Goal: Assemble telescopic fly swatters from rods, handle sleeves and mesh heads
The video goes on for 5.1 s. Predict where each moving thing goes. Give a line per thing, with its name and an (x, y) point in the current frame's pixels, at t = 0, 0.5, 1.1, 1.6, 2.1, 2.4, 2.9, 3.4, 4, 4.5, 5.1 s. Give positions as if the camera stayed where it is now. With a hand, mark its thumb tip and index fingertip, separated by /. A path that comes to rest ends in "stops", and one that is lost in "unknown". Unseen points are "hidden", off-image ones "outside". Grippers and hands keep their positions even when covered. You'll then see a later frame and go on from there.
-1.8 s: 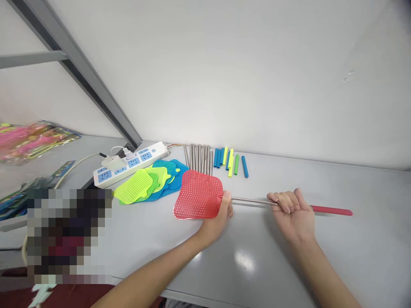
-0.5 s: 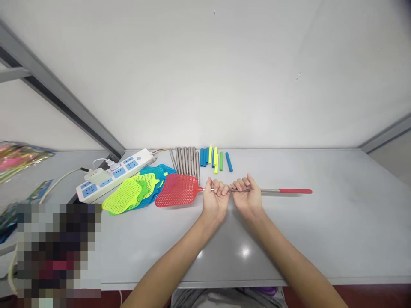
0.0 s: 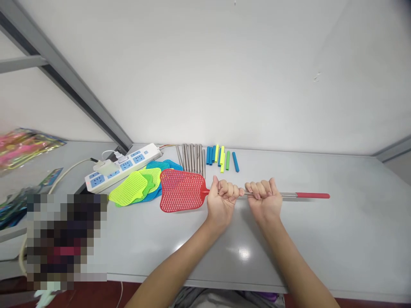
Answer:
red telescopic fly swatter: (244, 194) (240, 193) (212, 198) (207, 198) (208, 189) (208, 186) (209, 185) (205, 188) (183, 200) (185, 197) (188, 195)
left hand: (217, 177)/(221, 196) (213, 175)/(215, 191) (238, 186)/(239, 198) (242, 190)/(232, 205) (231, 183)/(220, 196) (227, 181)/(215, 193) (225, 181)/(213, 192) (232, 180)/(228, 197) (242, 190)/(234, 200) (240, 188)/(230, 198) (236, 187)/(225, 197)
right hand: (271, 178)/(270, 197) (267, 179)/(268, 197) (246, 182)/(243, 196) (244, 184)/(247, 198) (264, 177)/(266, 187) (268, 176)/(269, 185) (274, 176)/(279, 183) (267, 176)/(268, 184) (245, 184)/(248, 193) (261, 179)/(262, 187) (272, 177)/(274, 186)

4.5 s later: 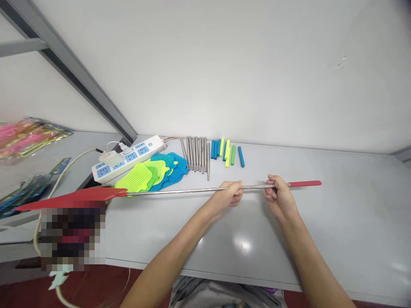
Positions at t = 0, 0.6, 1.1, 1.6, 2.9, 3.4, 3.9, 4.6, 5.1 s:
red telescopic fly swatter: (189, 191) (192, 188) (203, 192) (207, 189) (217, 185) (235, 171) (249, 178) (239, 156) (241, 160)
left hand: (246, 184)/(235, 194) (242, 182)/(230, 192) (248, 188)/(238, 197) (247, 185)/(234, 195) (241, 182)/(237, 196) (201, 158)/(204, 166) (212, 163)/(215, 174) (184, 153)/(187, 150) (184, 155)/(189, 152)
right hand: (268, 175)/(269, 183) (280, 174)/(282, 182) (253, 183)/(256, 198) (268, 181)/(286, 197) (265, 179)/(263, 187) (317, 173)/(306, 183) (319, 178)/(317, 190) (281, 158)/(277, 154) (292, 163)/(288, 159)

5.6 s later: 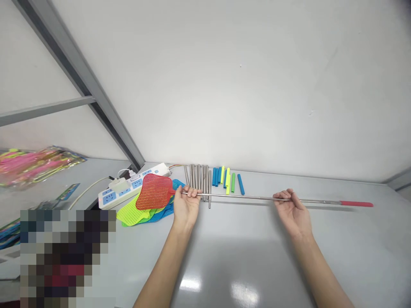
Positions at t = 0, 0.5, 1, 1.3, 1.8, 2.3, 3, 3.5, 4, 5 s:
red telescopic fly swatter: (247, 198) (253, 203) (257, 205) (253, 206) (254, 210) (269, 203) (264, 210) (266, 210) (274, 208) (289, 201)
left hand: (183, 186)/(185, 191) (188, 187)/(188, 201) (196, 189)/(197, 202) (197, 189)/(198, 204) (205, 194)/(207, 209) (210, 189)/(216, 189) (211, 193)/(223, 193) (215, 197)/(228, 196) (221, 196)/(234, 193) (206, 185)/(210, 179)
right hand: (293, 194)/(296, 191) (297, 196)/(300, 208) (298, 198)/(302, 211) (296, 200)/(300, 212) (289, 200)/(293, 215) (307, 199)/(313, 212) (299, 206)/(304, 219) (298, 207)/(302, 219) (311, 203)/(315, 216) (330, 205)/(337, 210)

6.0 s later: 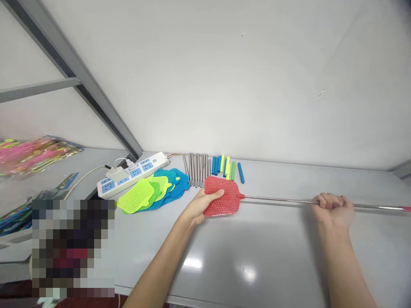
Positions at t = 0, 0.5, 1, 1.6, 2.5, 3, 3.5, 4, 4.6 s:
red telescopic fly swatter: (301, 201) (298, 201) (297, 201) (297, 201) (301, 200) (301, 200) (296, 201) (293, 201) (291, 203)
right hand: (339, 199)/(344, 207) (336, 197)/(339, 207) (329, 196)/(333, 205) (329, 196)/(332, 205) (339, 191)/(336, 205) (338, 192)/(333, 207) (329, 192)/(324, 206) (321, 192)/(319, 207) (313, 192)/(311, 206)

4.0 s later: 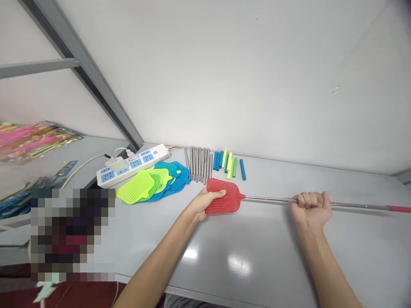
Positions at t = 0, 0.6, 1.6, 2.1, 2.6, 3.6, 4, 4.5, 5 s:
red telescopic fly swatter: (295, 201) (293, 202) (265, 187) (267, 189) (276, 194) (273, 198) (273, 198) (277, 200) (278, 201)
left hand: (227, 192)/(227, 191) (228, 192)/(228, 191) (203, 180)/(204, 176) (206, 183)/(207, 179) (215, 186)/(217, 183) (213, 189)/(214, 187) (215, 189)/(215, 189) stops
right hand: (325, 194)/(320, 207) (316, 193)/(313, 207) (288, 179)/(280, 191) (292, 181)/(289, 192) (298, 182)/(300, 194) (294, 187)/(290, 200) (293, 187)/(289, 200) (292, 188)/(288, 201) (290, 189)/(286, 202)

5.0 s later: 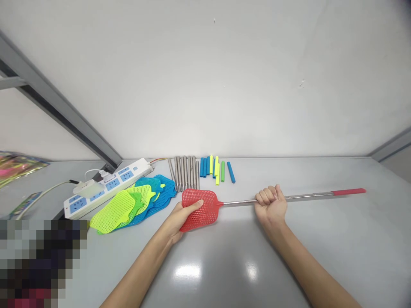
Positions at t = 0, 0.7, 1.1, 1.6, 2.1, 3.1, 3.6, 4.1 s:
red telescopic fly swatter: (268, 201) (267, 203) (267, 204) (256, 199) (226, 196) (223, 201) (226, 208) (224, 210)
left hand: (204, 200)/(206, 199) (207, 202)/(210, 201) (209, 204)/(214, 203) (201, 198)/(204, 194) (157, 186)/(164, 185) (195, 195)/(200, 211) (206, 203)/(204, 228) (207, 202)/(202, 224)
right hand: (278, 185)/(277, 200) (272, 188)/(271, 203) (267, 189)/(267, 204) (264, 185)/(264, 196) (260, 187)/(262, 195) (262, 186)/(266, 198) (272, 187)/(275, 202) (269, 192)/(271, 208)

